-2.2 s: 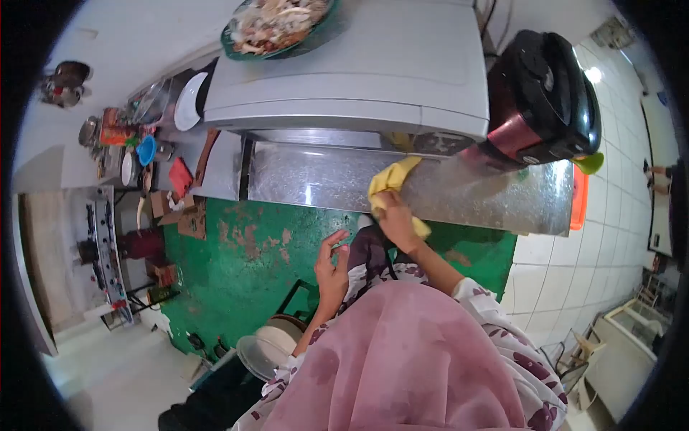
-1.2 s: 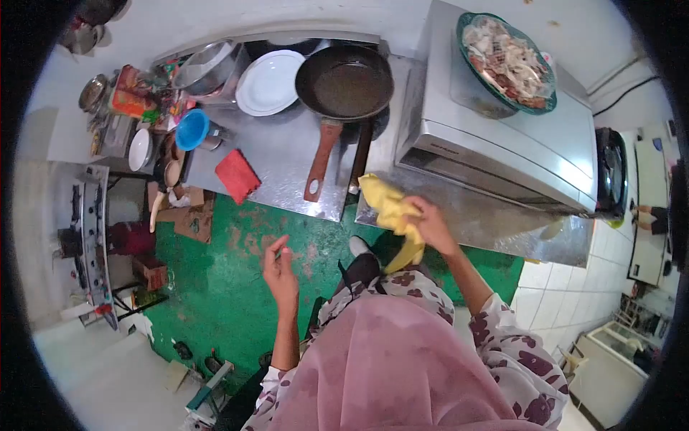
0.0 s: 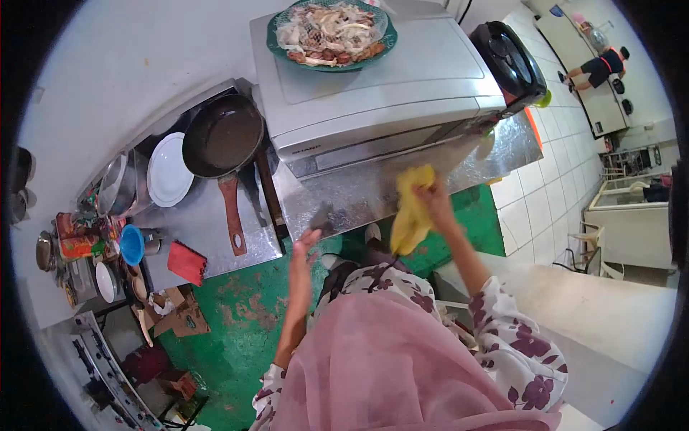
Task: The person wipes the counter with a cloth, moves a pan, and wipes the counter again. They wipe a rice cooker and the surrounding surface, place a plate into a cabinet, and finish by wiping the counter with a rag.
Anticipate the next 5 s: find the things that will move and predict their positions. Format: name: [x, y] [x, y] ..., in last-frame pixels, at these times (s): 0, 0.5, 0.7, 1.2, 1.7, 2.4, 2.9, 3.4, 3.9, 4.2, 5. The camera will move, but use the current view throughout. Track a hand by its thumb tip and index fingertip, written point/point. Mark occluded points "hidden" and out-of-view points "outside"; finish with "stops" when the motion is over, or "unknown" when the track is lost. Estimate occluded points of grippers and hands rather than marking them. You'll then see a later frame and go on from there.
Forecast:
yellow cloth: [412, 207] [413, 196] [357, 215] [327, 217] [300, 229] [314, 217] [310, 213] [311, 212] [318, 213] stops
large white plate: [170, 169] [170, 169] [170, 169] [170, 169] [170, 169] [170, 169] [170, 173] [176, 206] [182, 236] [166, 268] [395, 295]
left hand: [299, 242]/[316, 231] [291, 268]/[307, 266] [285, 269]/[302, 266] [250, 294]/[264, 286] [221, 227]/[226, 222] [199, 222]/[206, 219] [174, 194]/[173, 193] [182, 231]/[180, 227] [187, 268]/[189, 264] [162, 300]/[163, 295] [353, 301]/[353, 290]
right hand: [417, 186]/[419, 178] [390, 187]/[397, 174] [342, 224]/[342, 208] [319, 212]/[324, 196] [298, 233]/[295, 217] [302, 213]/[302, 195] [300, 202]/[308, 183] [308, 199]/[322, 181] [251, 243]/[250, 232] [191, 273]/[194, 247] [411, 310]/[414, 304]

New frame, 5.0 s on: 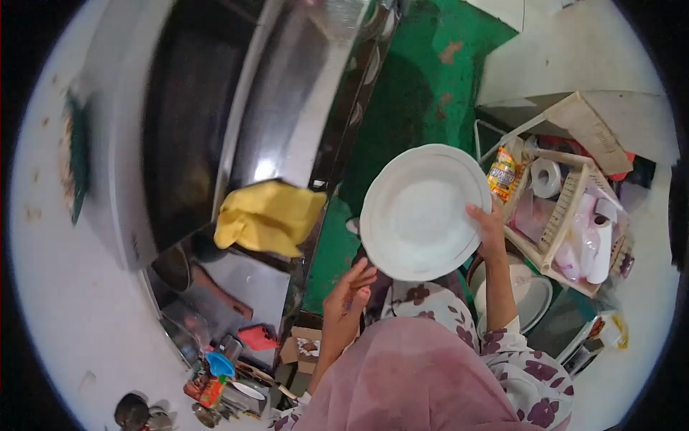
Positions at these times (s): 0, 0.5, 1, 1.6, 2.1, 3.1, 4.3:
large white plate: [425, 212] [425, 155] [420, 151] [439, 108] [440, 66] [349, 5] outside
green square plate: hidden [336, 15] [336, 15] [336, 15] [346, 12] [334, 68] [349, 28]
left hand: [362, 287]/[360, 264] [386, 203]/[382, 197] [382, 151]/[380, 148] [351, 26]/[341, 23] [339, 19]/[326, 19] [326, 80]/[312, 84] [337, 40]/[323, 42]
right hand: [467, 207]/[467, 190] [451, 161]/[452, 156] [444, 161]/[447, 157] [465, 119]/[467, 118] [466, 73]/[467, 73] [364, 3]/outside [370, 3]/[375, 1]

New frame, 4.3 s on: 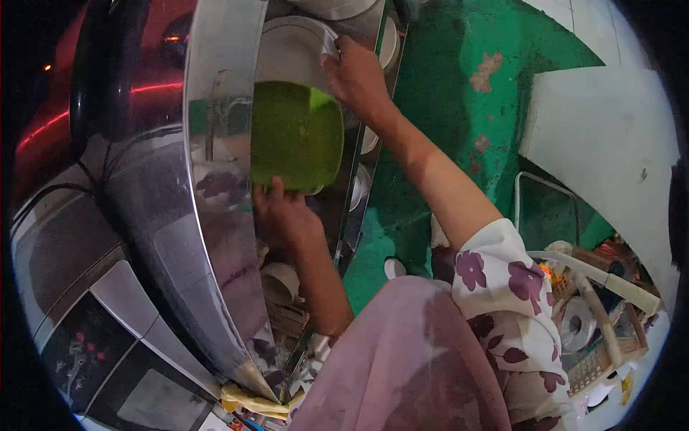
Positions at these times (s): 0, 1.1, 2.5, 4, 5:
large white plate: [293, 56] [322, 101] hidden hidden hidden
green square plate: [294, 137] [311, 81] hidden hidden hidden
red rag: hidden hidden outside [275, 426] [265, 403]
metal mug with blue strainer: [252, 426] [252, 426] [252, 426] [275, 418] outside
left hand: [275, 178]/[261, 171] [304, 197]/[288, 185] outside [286, 414]/[282, 413] outside
right hand: [325, 59]/[337, 49] [351, 60]/[359, 46] outside [275, 418]/[272, 417] [268, 401]/[267, 399]

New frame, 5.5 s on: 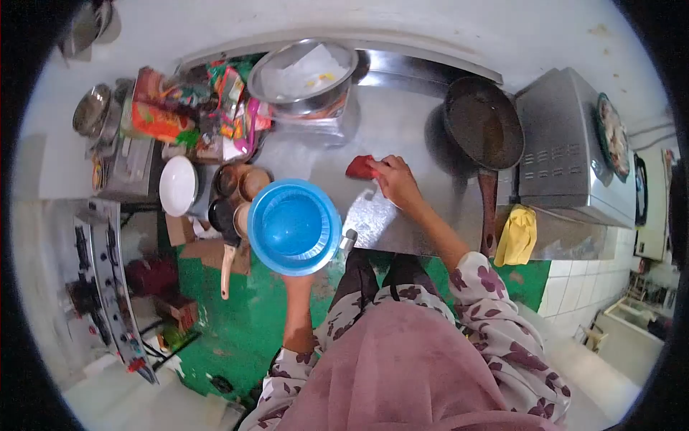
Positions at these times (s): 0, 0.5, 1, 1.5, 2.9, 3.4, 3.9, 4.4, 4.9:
red rag: [362, 167] [434, 175] [434, 175] [379, 201] [394, 189] stops
metal mug with blue strainer: [295, 227] [393, 183] [429, 146] [389, 121] [360, 156] stops
black frying pan with wooden handle: [484, 123] [484, 123] [484, 123] [484, 123] [481, 123] [443, 112] [419, 103] [421, 103] [416, 100]
left hand: [315, 249]/[292, 232] [381, 211]/[367, 174] [393, 190]/[392, 159] [356, 209]/[365, 197] [451, 126]/[438, 124] [411, 126]/[403, 128] [408, 128]/[406, 135] [403, 207]/[380, 195] [370, 192]/[327, 171]
right hand: [378, 175]/[372, 161] [412, 229]/[405, 237] [431, 188]/[422, 196] [395, 157]/[388, 165] [520, 140]/[509, 140] [489, 120]/[477, 121] [464, 112]/[452, 114] [465, 117]/[452, 116] [457, 164]/[457, 159]

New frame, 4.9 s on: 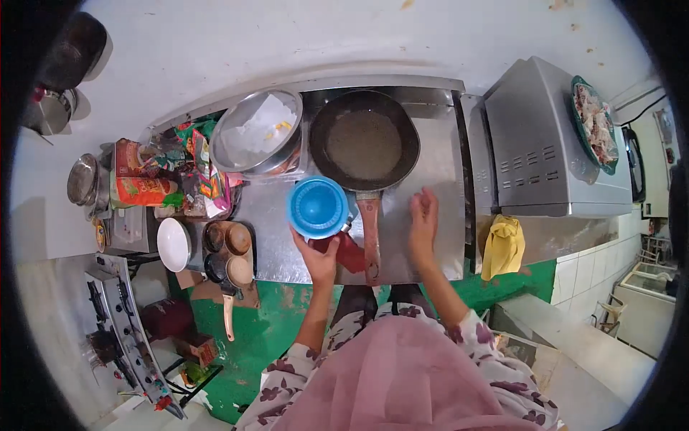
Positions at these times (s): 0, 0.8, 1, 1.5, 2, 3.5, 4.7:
metal mug with blue strainer: [318, 207] [293, 227] [282, 242] [414, 200] [460, 125] [445, 121] [461, 115]
left hand: [338, 237]/[295, 223] [318, 237]/[313, 229] [310, 256]/[306, 247] [402, 247]/[380, 204] [365, 249]/[332, 216] [408, 279]/[418, 214] [463, 124]/[445, 98]
right hand: [419, 196]/[422, 187] [325, 245]/[329, 232] [333, 262]/[332, 251] [449, 240]/[441, 248] [466, 156]/[459, 167] [444, 225]/[416, 193] [594, 224]/[590, 214]

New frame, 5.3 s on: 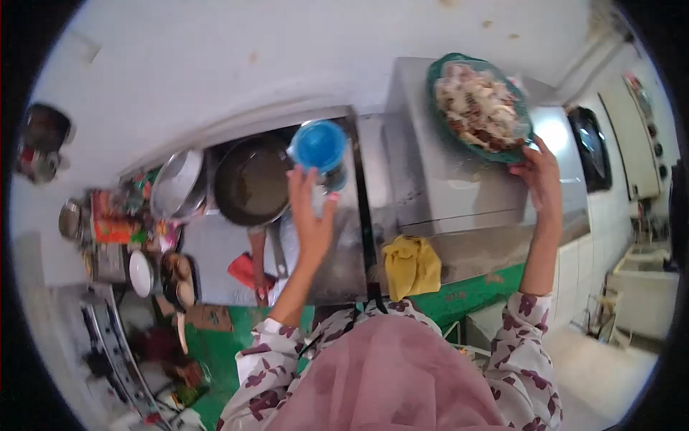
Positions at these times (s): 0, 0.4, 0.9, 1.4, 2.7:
red rag: [247, 272] [247, 272] [250, 273] [201, 323] [174, 290]
left hand: [333, 196]/[315, 170] [299, 282]/[291, 269] [236, 272]/[225, 264] [193, 326]/[186, 319] [172, 353]/[176, 343]
right hand: [525, 147]/[522, 132] [560, 187]/[566, 172] [306, 299]/[301, 292] [196, 319]/[199, 308] [178, 325]/[183, 328]

